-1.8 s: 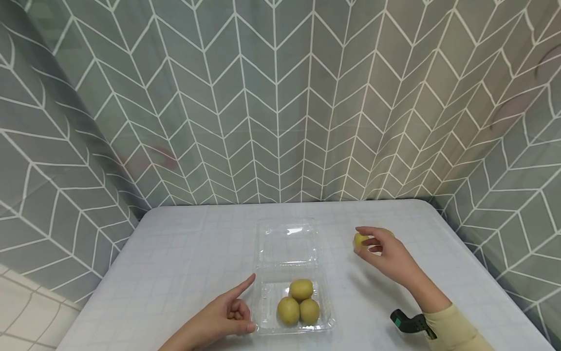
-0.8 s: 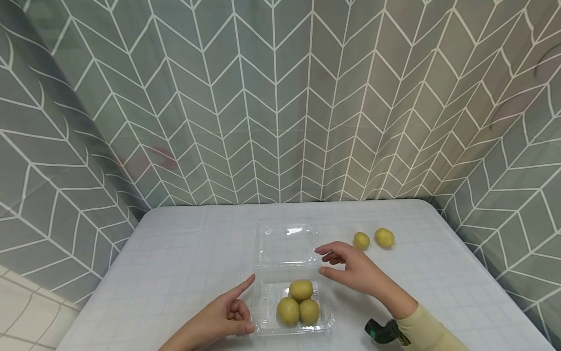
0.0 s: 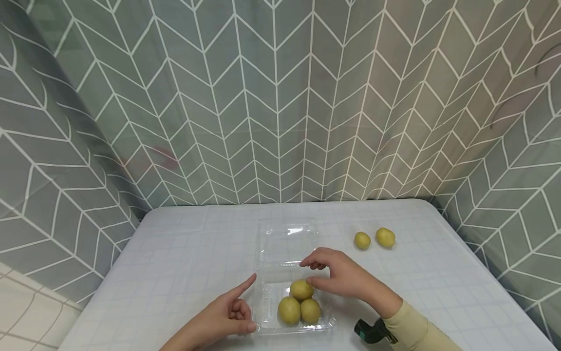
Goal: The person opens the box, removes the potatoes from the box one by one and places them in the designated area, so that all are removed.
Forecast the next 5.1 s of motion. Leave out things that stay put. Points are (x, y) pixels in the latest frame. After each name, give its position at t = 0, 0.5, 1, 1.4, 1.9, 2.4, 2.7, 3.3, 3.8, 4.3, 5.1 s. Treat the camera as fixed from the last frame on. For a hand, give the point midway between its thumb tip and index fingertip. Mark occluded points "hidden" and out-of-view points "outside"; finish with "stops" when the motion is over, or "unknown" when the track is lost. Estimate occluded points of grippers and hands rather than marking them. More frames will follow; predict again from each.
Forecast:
large oval yellow potato: (302, 290) (302, 290) (301, 291) (302, 292) (301, 284) (302, 274) (304, 269) (314, 266) (327, 264) (339, 265) (353, 270)
right hand: (303, 277) (300, 291) (299, 298) (301, 297) (297, 291) (298, 279) (300, 274) (310, 270) (324, 268) (336, 268) (351, 273)

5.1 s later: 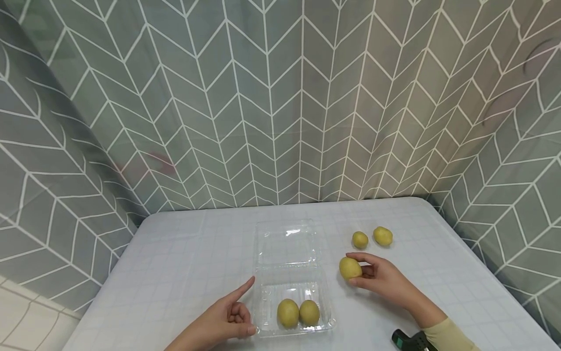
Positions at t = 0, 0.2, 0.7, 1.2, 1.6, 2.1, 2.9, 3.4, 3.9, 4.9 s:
right hand: (349, 272) (350, 273) (349, 279) (351, 275) (352, 275) (352, 274) (355, 272) (361, 259) (345, 257) (310, 276)

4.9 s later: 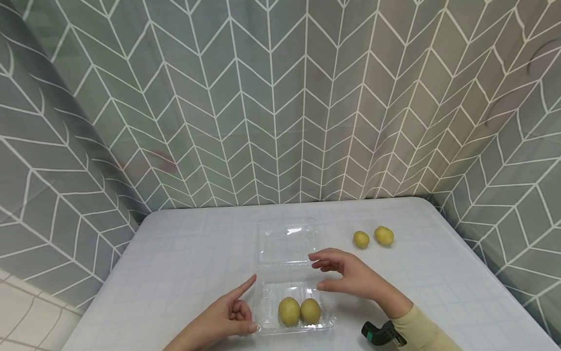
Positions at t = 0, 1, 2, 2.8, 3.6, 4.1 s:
medium yellow potato: (289, 311) (289, 311) (288, 308) (286, 294) (305, 279) (323, 275)
right hand: (312, 275) (287, 306) (281, 313) (283, 298) (302, 284) (321, 278)

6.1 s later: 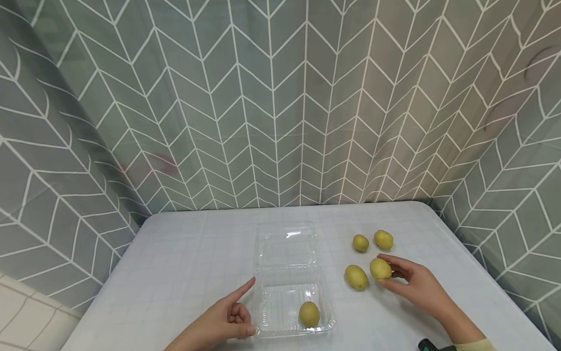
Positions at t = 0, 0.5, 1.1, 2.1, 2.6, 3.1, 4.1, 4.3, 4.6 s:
medium yellow potato: (380, 269) (388, 270) stops
right hand: (379, 271) (387, 271) (389, 274) (390, 274) (393, 271) (393, 261) (349, 272) (341, 275) (330, 279)

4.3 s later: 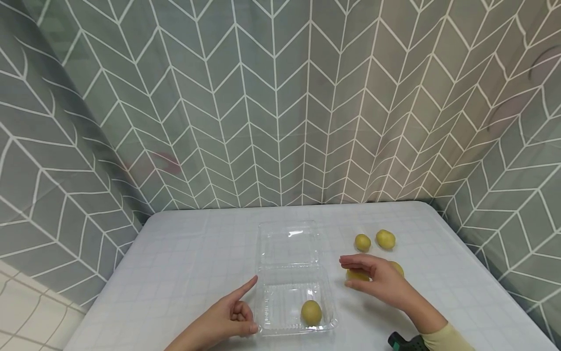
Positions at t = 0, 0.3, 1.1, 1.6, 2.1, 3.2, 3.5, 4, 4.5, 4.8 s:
small yellow potato: (311, 313) (311, 313) (311, 313) (311, 313) (310, 314) (296, 303) (293, 296) (295, 287) (309, 277) (318, 272)
right hand: (343, 274) (332, 278) (313, 292) (308, 301) (307, 309) (289, 309) (288, 300) (290, 292) (305, 282) (314, 279)

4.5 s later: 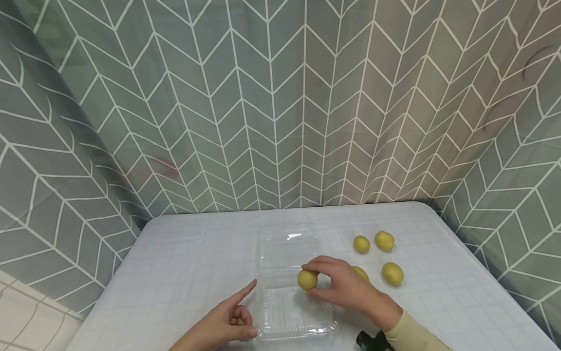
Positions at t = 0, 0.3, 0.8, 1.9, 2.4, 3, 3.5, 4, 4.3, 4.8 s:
small yellow potato: (308, 279) (316, 274) (331, 271) (368, 260) (398, 261) (413, 262) (422, 264) (426, 267) (428, 271) (428, 272)
right hand: (304, 285) (313, 281) (327, 277) (366, 265) (396, 265) (411, 264) (419, 265) (425, 270) stops

